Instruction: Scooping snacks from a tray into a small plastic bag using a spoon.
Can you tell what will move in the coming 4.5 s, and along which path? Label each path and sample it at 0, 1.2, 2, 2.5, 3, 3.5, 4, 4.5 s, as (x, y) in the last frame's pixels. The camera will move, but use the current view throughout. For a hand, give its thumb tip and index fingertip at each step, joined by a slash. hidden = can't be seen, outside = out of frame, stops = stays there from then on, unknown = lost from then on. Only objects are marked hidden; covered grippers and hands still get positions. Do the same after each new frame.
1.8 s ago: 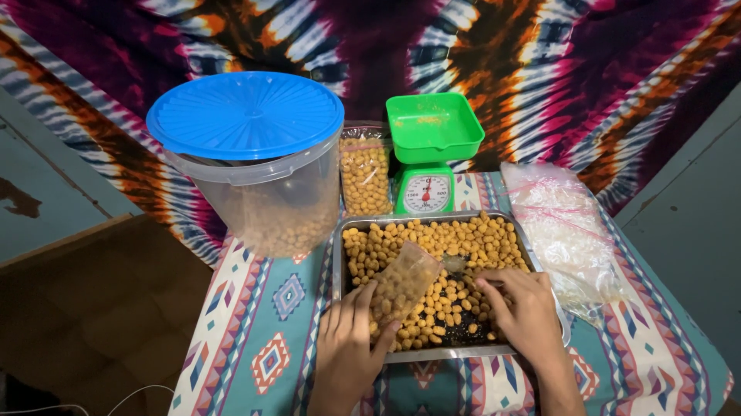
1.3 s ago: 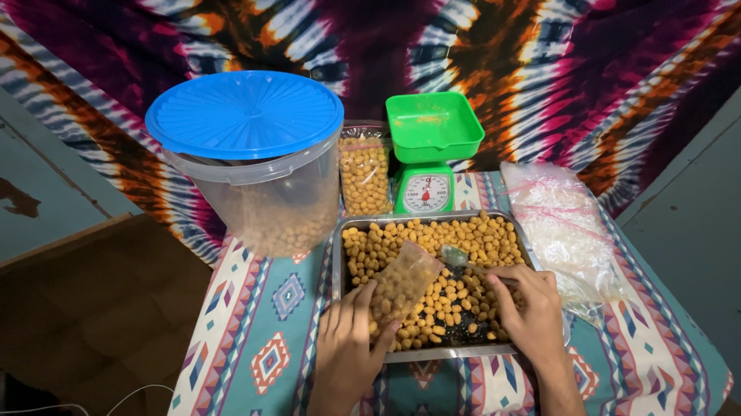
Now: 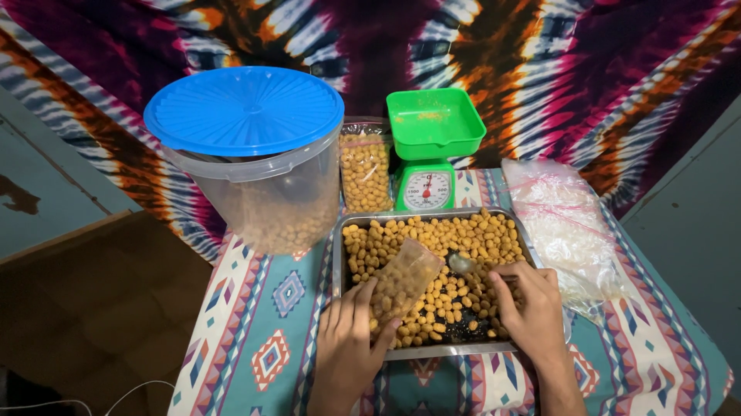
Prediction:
metal spoon: (479, 270) (489, 269) (508, 309) (486, 312) (481, 289) (473, 275) (476, 276) (481, 283)
right hand: (491, 278)/(491, 279) (512, 277)/(504, 280) (510, 387)/(525, 387) (545, 412)/(537, 389) (496, 295)/(491, 295) (480, 288)/(477, 289) (491, 286)/(486, 284) (492, 286)/(489, 286)

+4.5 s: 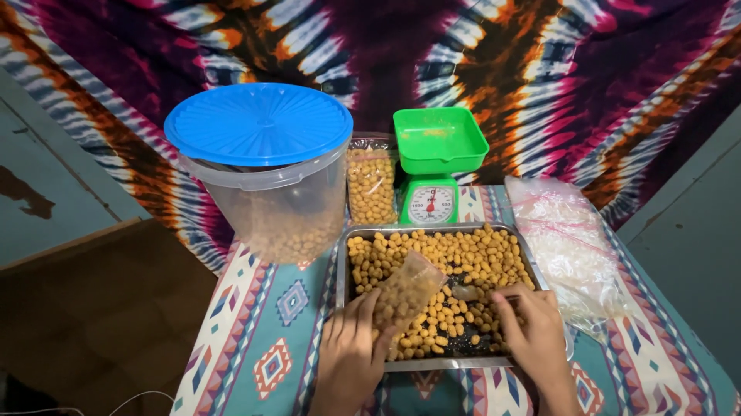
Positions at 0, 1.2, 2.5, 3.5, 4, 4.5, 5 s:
right hand: (494, 300)/(491, 301) (503, 292)/(499, 288) (486, 300)/(482, 292) (501, 298)/(498, 299) (479, 303)/(476, 296) (491, 298)/(486, 293) (499, 297)/(497, 292)

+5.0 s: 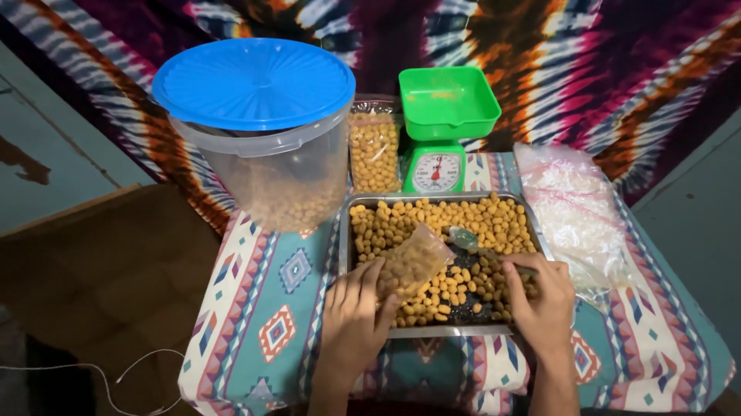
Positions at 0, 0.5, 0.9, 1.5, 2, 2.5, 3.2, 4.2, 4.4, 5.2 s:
metal spoon: (485, 252) (473, 260) (481, 264) (488, 261) (476, 274) (475, 270) (489, 263) (482, 269) stops
right hand: (504, 266)/(502, 261) (481, 277)/(479, 269) (490, 271)/(489, 267) (511, 280)/(506, 278) (480, 285)/(480, 279) (478, 287)/(477, 277) (500, 275)/(497, 271) (490, 275)/(489, 273) (492, 278)/(490, 273) (484, 279)/(480, 271)

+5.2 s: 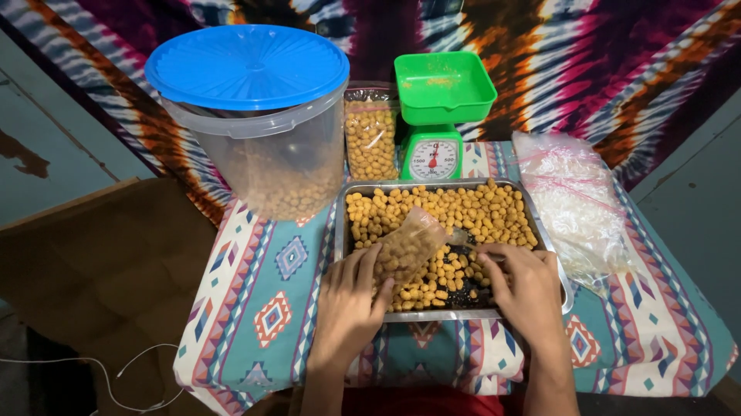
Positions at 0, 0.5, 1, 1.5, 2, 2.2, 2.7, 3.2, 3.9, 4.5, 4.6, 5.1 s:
right hand: (481, 258)/(477, 250) (495, 252)/(491, 249) (496, 255)/(493, 253) (478, 262)/(476, 248) (486, 254)/(483, 248) (488, 254)/(486, 247) (501, 257)/(497, 249) (485, 257)/(483, 255) (494, 254)/(491, 251) (502, 260)/(495, 249) (498, 256)/(493, 252) (496, 254)/(494, 255)

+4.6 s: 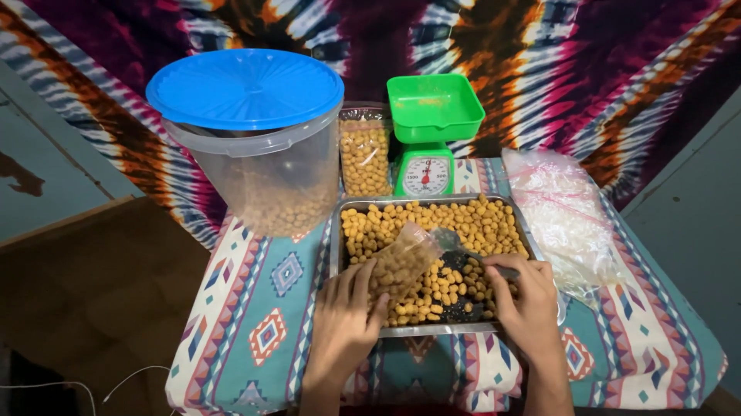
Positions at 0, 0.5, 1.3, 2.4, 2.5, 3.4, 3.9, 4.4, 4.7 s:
small clear plastic bag of snacks: (402, 261) (403, 260) (402, 261) (402, 260) (402, 261) (387, 273) (377, 278) (357, 286) (361, 290)
metal spoon: (470, 254) (477, 266) (478, 252) (475, 253) (475, 254) (444, 274) (443, 270) (437, 300) (436, 283)
left hand: (385, 295)/(372, 262) (385, 295)/(372, 261) (385, 295)/(372, 261) (385, 295)/(371, 261) (384, 294)/(372, 261) (407, 311)/(351, 248) (386, 308)/(345, 262) (394, 313)/(322, 260) (386, 308)/(342, 264)
right hand: (489, 270)/(484, 266) (487, 268)/(486, 270) (486, 265)/(485, 259) (484, 267)/(482, 259) (485, 266)/(482, 259) (462, 308)/(454, 300) (476, 303)/(466, 291) (463, 305)/(451, 301) (462, 294)/(449, 293)

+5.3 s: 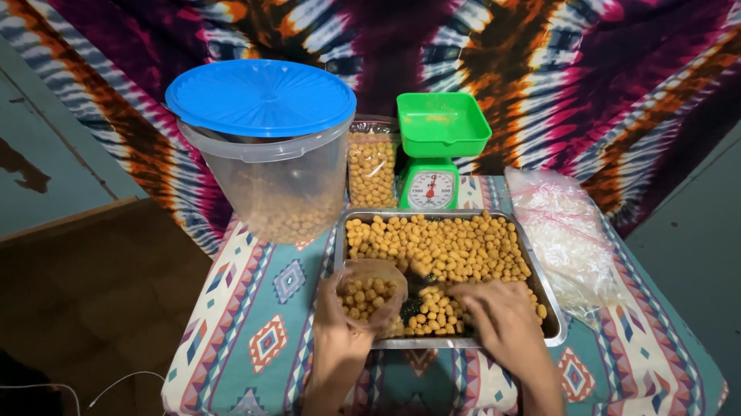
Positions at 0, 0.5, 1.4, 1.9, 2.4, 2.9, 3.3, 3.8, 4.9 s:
small clear plastic bag of snacks: (369, 297) (378, 288) (385, 284) (392, 284) (393, 274) (396, 277) (405, 277) stops
metal spoon: (443, 285) (465, 296) (495, 287) (479, 284) (476, 283) (479, 276) (480, 274) (477, 272) (466, 284)
left hand: (390, 312)/(346, 270) (408, 325)/(348, 265) (392, 319)/(347, 263) (383, 310)/(351, 256) (382, 300)/(356, 260) (407, 313)/(367, 270) (401, 311)/(370, 271) (391, 304)/(371, 266) (389, 306)/(374, 273)
right hand: (465, 302)/(450, 292) (508, 288)/(489, 287) (519, 278)/(515, 289) (485, 292)/(487, 287) (486, 292)/(487, 287) (485, 290)/(486, 285) (485, 289)/(488, 285) (486, 288)/(486, 284) (469, 298)/(468, 291)

